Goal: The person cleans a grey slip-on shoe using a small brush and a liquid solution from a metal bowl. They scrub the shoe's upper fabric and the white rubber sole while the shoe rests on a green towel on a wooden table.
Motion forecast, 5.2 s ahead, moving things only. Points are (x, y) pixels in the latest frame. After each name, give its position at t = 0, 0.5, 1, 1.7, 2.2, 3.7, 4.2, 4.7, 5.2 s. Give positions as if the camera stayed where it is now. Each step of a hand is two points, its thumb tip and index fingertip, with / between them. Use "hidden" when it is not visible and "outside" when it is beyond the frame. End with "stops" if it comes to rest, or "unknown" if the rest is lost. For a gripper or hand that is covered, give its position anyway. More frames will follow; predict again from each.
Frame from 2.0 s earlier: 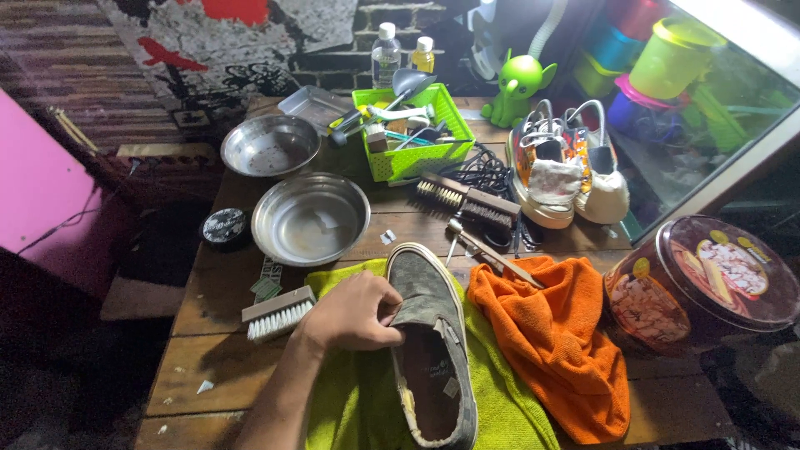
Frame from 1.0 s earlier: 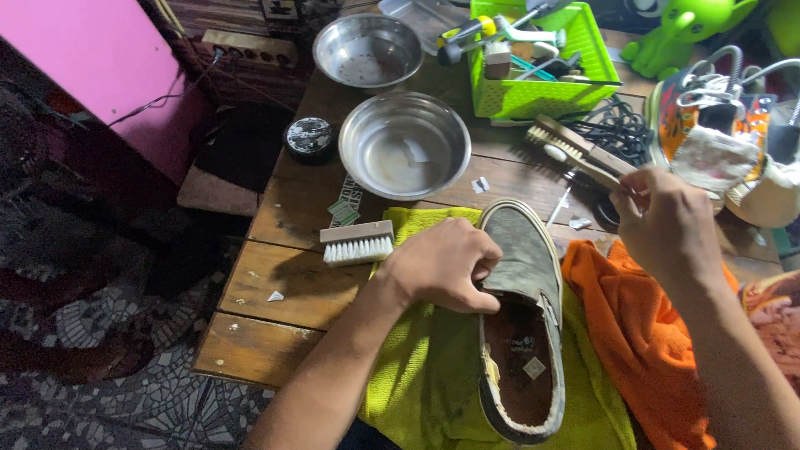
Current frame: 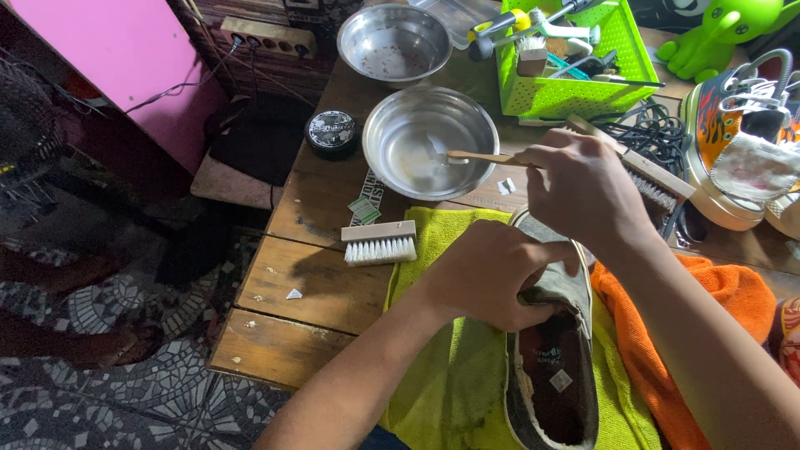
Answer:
grey slip-on shoe: (550, 328) (555, 327) (542, 318) (536, 297) (538, 292) (528, 289) stops
bamboo toothbrush: (502, 159) (538, 177) (549, 166) (617, 171) (647, 245) (605, 287) (599, 268) (599, 288) (601, 270)
left hand: (548, 311)/(559, 275) (541, 313)/(548, 292) (538, 298)/(550, 293) (521, 271)/(536, 282) (529, 280)/(534, 277) (528, 262)/(520, 263) (525, 261)/(523, 264) (521, 264)/(525, 267) (533, 268)/(530, 270)
right hand: (529, 174)/(521, 171) (559, 188)/(546, 182) (569, 186)/(555, 181) (628, 193)/(627, 186) (638, 244)/(651, 256) (591, 298)/(618, 289) (589, 276)/(618, 276) (588, 297)/(618, 288) (589, 283)/(622, 275)

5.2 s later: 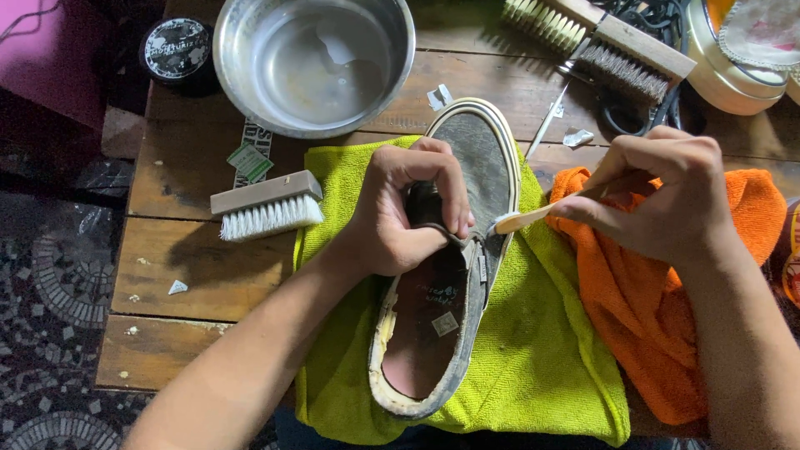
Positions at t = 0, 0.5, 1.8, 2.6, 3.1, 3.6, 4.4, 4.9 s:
bamboo toothbrush: (550, 210) (540, 248) (545, 223) (548, 217) (536, 247) (556, 195) (556, 193) (548, 208)
right hand: (543, 220)/(586, 203) (542, 249)/(570, 228) (534, 236)/(560, 206) (542, 229)/(572, 209) (533, 254)/(561, 229) (542, 207)/(578, 186) (547, 197)/(582, 184) (546, 203)/(575, 197)

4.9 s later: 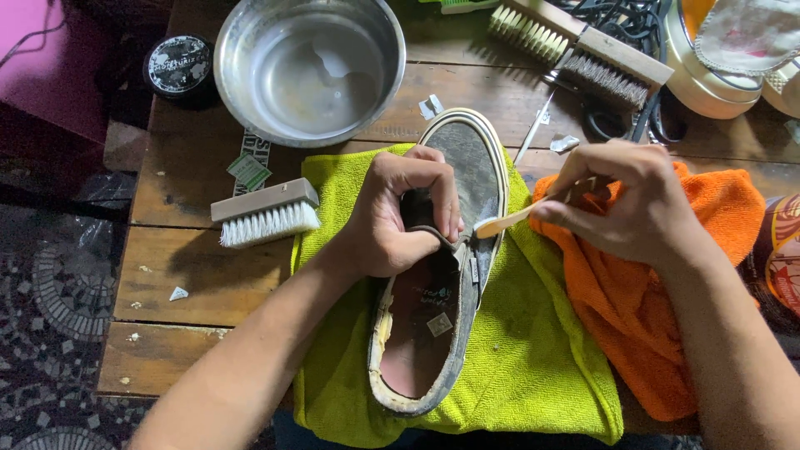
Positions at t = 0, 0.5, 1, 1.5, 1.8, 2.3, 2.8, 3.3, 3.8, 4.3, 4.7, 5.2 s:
bamboo toothbrush: (535, 209) (547, 183) (549, 182) (544, 198) (540, 202) (557, 165) (548, 179) (536, 204) (552, 169) (545, 209) (538, 196) (535, 215)
left hand: (443, 231)/(435, 236) (443, 228)/(434, 235) (444, 229)/(435, 234) (443, 230)/(437, 235) (441, 230)/(441, 237) (437, 231)/(443, 238) (439, 231)/(447, 228) (431, 231)/(438, 229) (431, 235)/(434, 231) (427, 239)/(418, 232) stops
right hand: (533, 204)/(560, 198) (535, 194)/(569, 187) (540, 188)/(574, 183) (535, 202)/(571, 194) (532, 200)/(573, 196) (543, 172)/(577, 172) (545, 181)/(567, 184) (535, 200)/(563, 200) (544, 180)/(573, 183) (540, 207)/(564, 206) (536, 204)/(565, 204) (533, 215)/(558, 213)

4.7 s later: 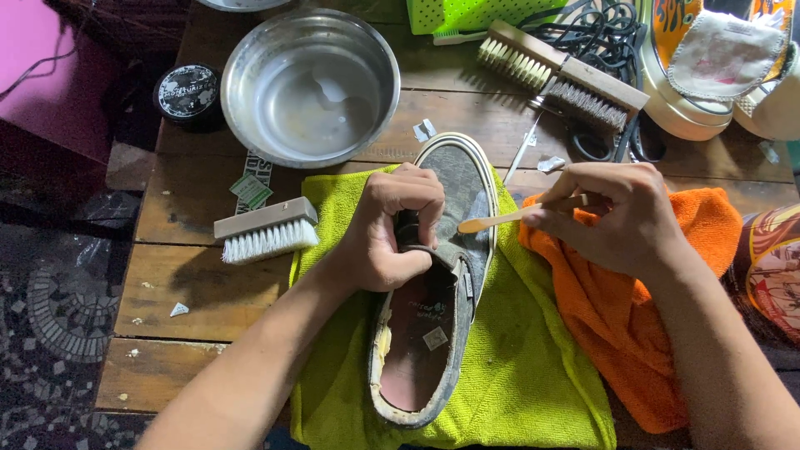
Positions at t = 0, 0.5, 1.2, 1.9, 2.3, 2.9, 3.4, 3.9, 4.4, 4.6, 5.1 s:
bamboo toothbrush: (526, 212) (525, 230) (533, 231) (540, 207) (531, 207) (530, 211) (535, 192) (531, 191) (523, 215) (535, 186) (526, 214)
left hand: (421, 253)/(413, 246) (425, 252)/(415, 244) (427, 249)/(416, 243) (429, 250)/(420, 245) (429, 249)/(420, 247) (435, 263)/(427, 254) (430, 190)/(462, 160) (432, 179)/(464, 160) (436, 180)/(464, 158) (440, 185)/(468, 161) (468, 248)/(475, 161)
right hand: (525, 220)/(552, 220) (523, 230)/(546, 229) (527, 236)/(554, 233) (533, 214)/(559, 215) (527, 207)/(557, 212) (527, 205)/(552, 210) (529, 199)/(554, 202) (527, 198)/(553, 196) (521, 213)/(543, 212) (527, 195)/(556, 195) (523, 211)/(541, 206)

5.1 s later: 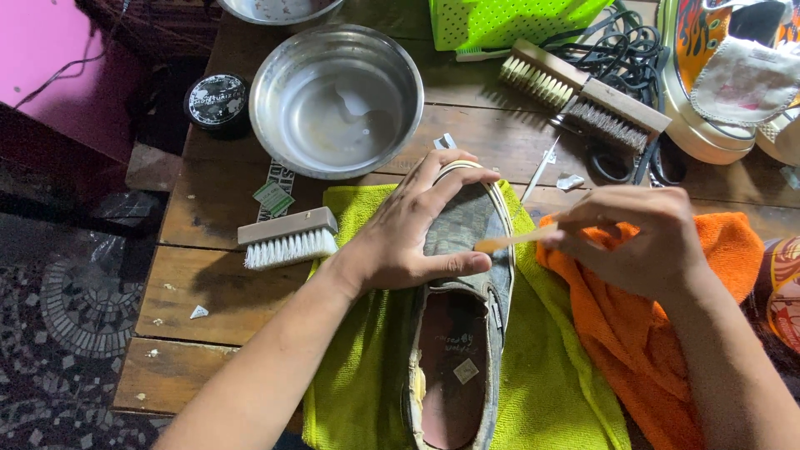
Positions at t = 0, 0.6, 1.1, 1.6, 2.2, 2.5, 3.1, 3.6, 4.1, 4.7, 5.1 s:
bamboo toothbrush: (545, 234) (539, 238) (552, 215) (546, 241) (551, 245) (542, 248) (541, 255) (538, 244) (540, 251) (546, 231) (567, 217)
left hand: (489, 267)/(497, 181) (485, 283)/(500, 180) (484, 282)/(501, 181) (486, 284)/(502, 180) (487, 283)/(502, 180) (488, 283)/(503, 180) (485, 282)/(502, 181) (487, 283)/(503, 183) (488, 286)/(503, 180) (488, 293)/(502, 180) (485, 295)/(497, 165)
right hand: (542, 230)/(561, 226) (539, 233)/(562, 237) (549, 222)/(572, 224) (543, 244)/(559, 240) (552, 252)/(570, 248) (547, 259)/(562, 253) (541, 266)/(552, 262) (538, 252)/(560, 246) (541, 249)/(560, 247) (546, 229)/(570, 230) (564, 220)/(588, 225)

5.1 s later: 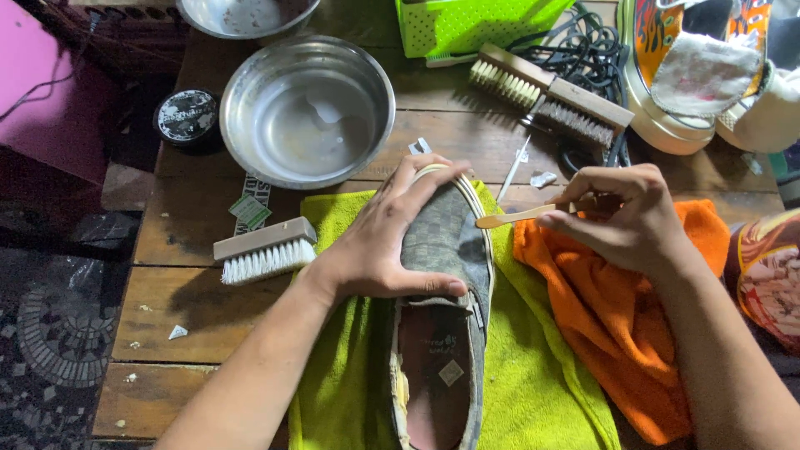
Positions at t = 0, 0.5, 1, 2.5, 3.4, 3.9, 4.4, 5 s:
bamboo toothbrush: (542, 212) (541, 215) (545, 206) (465, 146) (400, 124) (425, 130) (559, 160) (550, 178)
left hand: (465, 293)/(470, 164) (462, 304)/(470, 166) (464, 301)/(471, 165) (463, 288)/(460, 157) (465, 237)/(440, 162) (447, 212)/(445, 171) (410, 180)/(441, 166) (413, 178)/(439, 165)
right hand: (540, 216)/(563, 219) (534, 218)/(551, 219) (536, 211)/(559, 217) (491, 155)/(479, 148) (438, 139)/(431, 154) (457, 136)/(437, 143) (585, 170)/(576, 180) (562, 172)/(566, 197)

